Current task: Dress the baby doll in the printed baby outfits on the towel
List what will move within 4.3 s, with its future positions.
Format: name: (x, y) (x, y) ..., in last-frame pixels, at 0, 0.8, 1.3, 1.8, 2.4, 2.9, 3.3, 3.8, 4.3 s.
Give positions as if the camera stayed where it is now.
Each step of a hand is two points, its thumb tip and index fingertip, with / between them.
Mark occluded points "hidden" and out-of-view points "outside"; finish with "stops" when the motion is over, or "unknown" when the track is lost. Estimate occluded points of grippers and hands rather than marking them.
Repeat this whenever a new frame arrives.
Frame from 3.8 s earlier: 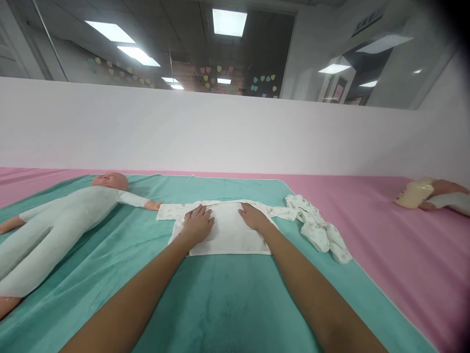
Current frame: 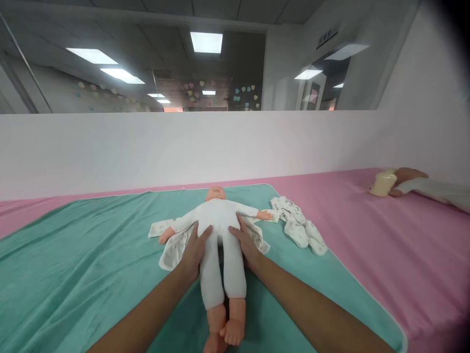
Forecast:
baby doll with white cloth body: (220, 226) (209, 224) (230, 225) (241, 232) (211, 239) (216, 241) (215, 241) (209, 244) (210, 241)
printed long-sleeved baby shirt: (180, 247) (180, 247) (193, 245) (198, 243) (180, 238) (190, 236) (195, 237) (189, 238) (194, 238)
left hand: (210, 231)/(204, 219) (199, 237)/(202, 231) (188, 227)/(183, 223) (171, 220)/(171, 222) (197, 225)/(196, 219) (187, 225)/(197, 217) (173, 227)/(175, 226) (177, 221)/(180, 219) (196, 226)/(199, 217)
right hand: (232, 227)/(238, 214) (219, 219)/(220, 217) (238, 218)/(240, 213) (250, 221)/(246, 218) (222, 228)/(222, 224) (224, 225)/(223, 224) (224, 228)/(223, 223) (220, 233)/(218, 226) (223, 229)/(223, 234)

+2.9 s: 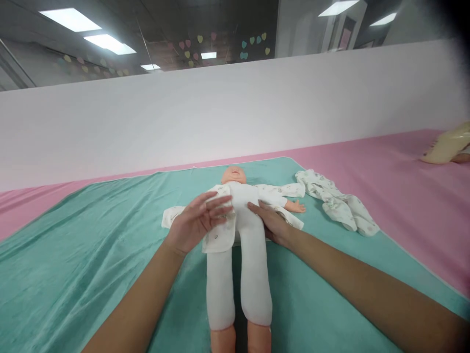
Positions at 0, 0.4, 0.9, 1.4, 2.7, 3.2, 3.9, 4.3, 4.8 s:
baby doll with white cloth body: (242, 224) (241, 224) (234, 227) (234, 223) (237, 227) (235, 229) (228, 237) (233, 239) (236, 227)
printed long-sleeved baby shirt: (220, 227) (216, 218) (210, 221) (215, 224) (216, 202) (256, 220) (269, 213) (281, 216) (263, 210)
left hand: (206, 207)/(217, 197) (188, 208)/(191, 206) (193, 201)/(196, 199) (216, 207)/(217, 196) (271, 201)/(270, 195) (267, 190)/(264, 185) (263, 196)/(253, 193) (260, 193)/(258, 188) (253, 191)/(256, 192)
right hand: (249, 204)/(246, 203) (249, 207)/(246, 202) (246, 214)/(241, 206) (248, 209)/(247, 214) (254, 226)/(245, 217) (264, 209)/(264, 197) (290, 184)/(294, 192) (285, 188)/(282, 191) (273, 206)/(260, 202)

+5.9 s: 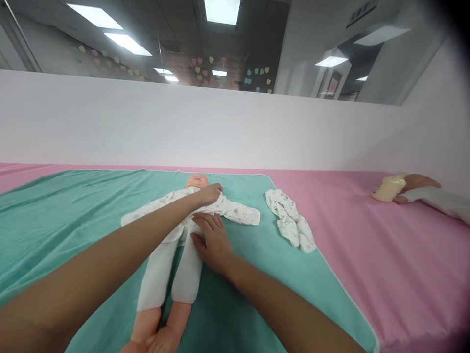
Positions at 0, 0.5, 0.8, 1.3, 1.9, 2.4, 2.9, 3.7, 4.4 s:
baby doll with white cloth body: (188, 233) (187, 233) (187, 233) (187, 233) (185, 238) (185, 238) (188, 231) (198, 209) (190, 205)
printed long-sleeved baby shirt: (214, 207) (209, 206) (199, 202) (194, 209) (195, 211) (199, 192) stops
printed baby pants: (290, 220) (290, 220) (290, 220) (290, 220) (290, 220) (297, 216) (256, 212) (251, 224) (222, 228)
right hand: (195, 236)/(190, 220) (196, 234)/(186, 233) (200, 228)/(196, 219) (199, 227)/(199, 228) (203, 227)/(208, 234) (278, 210)/(281, 204) (262, 197)/(260, 205) (252, 211)/(249, 205) (232, 214)/(236, 217)

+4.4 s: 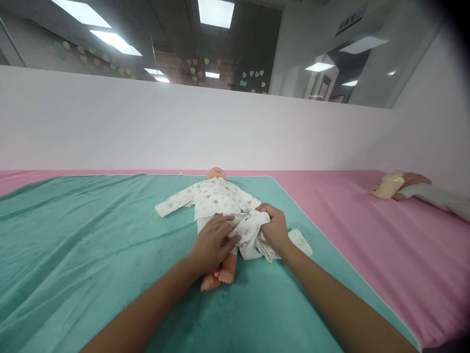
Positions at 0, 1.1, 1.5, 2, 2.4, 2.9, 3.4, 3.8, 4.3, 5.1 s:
printed baby pants: (253, 235) hidden (232, 345) (246, 271) (214, 274) (219, 270) (225, 269) (224, 272) (222, 266) (209, 256)

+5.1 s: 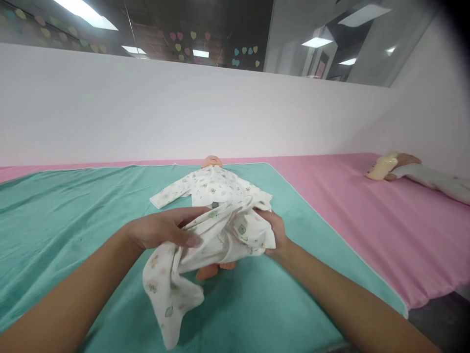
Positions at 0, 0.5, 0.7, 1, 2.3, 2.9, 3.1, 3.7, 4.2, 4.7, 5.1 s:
printed baby pants: (209, 245) (201, 269) (202, 273) (207, 269) (196, 276) (200, 271) (205, 275) (208, 271) (201, 260) (199, 250) (195, 253)
left hand: (198, 243)/(221, 227) (232, 241)/(238, 212) (245, 248)/(242, 214) (235, 238)/(238, 217) (220, 253)/(227, 238) (222, 255)/(240, 213) (226, 256)/(238, 212) (237, 244)/(243, 213) (224, 219)/(224, 221) (202, 203)/(194, 213) (202, 218)/(205, 204)
right hand: (252, 211)/(245, 203) (226, 233)/(219, 223) (225, 238)/(220, 227) (231, 243)/(225, 222) (237, 244)/(233, 239) (239, 245)/(241, 234) (241, 236)/(239, 229) (240, 238)/(231, 230) (247, 220)/(254, 219) (250, 216)/(251, 214) (247, 221)/(243, 211)

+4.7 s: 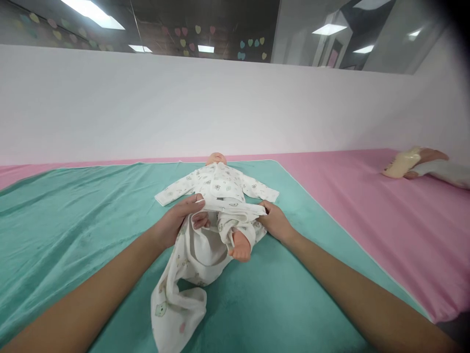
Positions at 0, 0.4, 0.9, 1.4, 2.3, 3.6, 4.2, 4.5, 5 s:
printed baby pants: (202, 250) (199, 253) (195, 263) (194, 253) (207, 253) (200, 253) (205, 247) (202, 249) (208, 250)
left hand: (205, 203)/(197, 213) (205, 218)/(209, 203) (217, 222)/(213, 212) (205, 213)/(210, 211) (206, 216)/(212, 216) (198, 214)/(211, 218) (204, 226)/(215, 221) (196, 215)/(209, 208) (204, 221)/(212, 221)
right hand: (256, 216)/(257, 214) (252, 221)/(248, 210) (206, 220)/(216, 215) (223, 222)/(230, 222) (219, 212)/(218, 213) (207, 228)/(202, 221) (212, 221)/(205, 215) (198, 241)/(194, 235) (208, 220)/(210, 228)

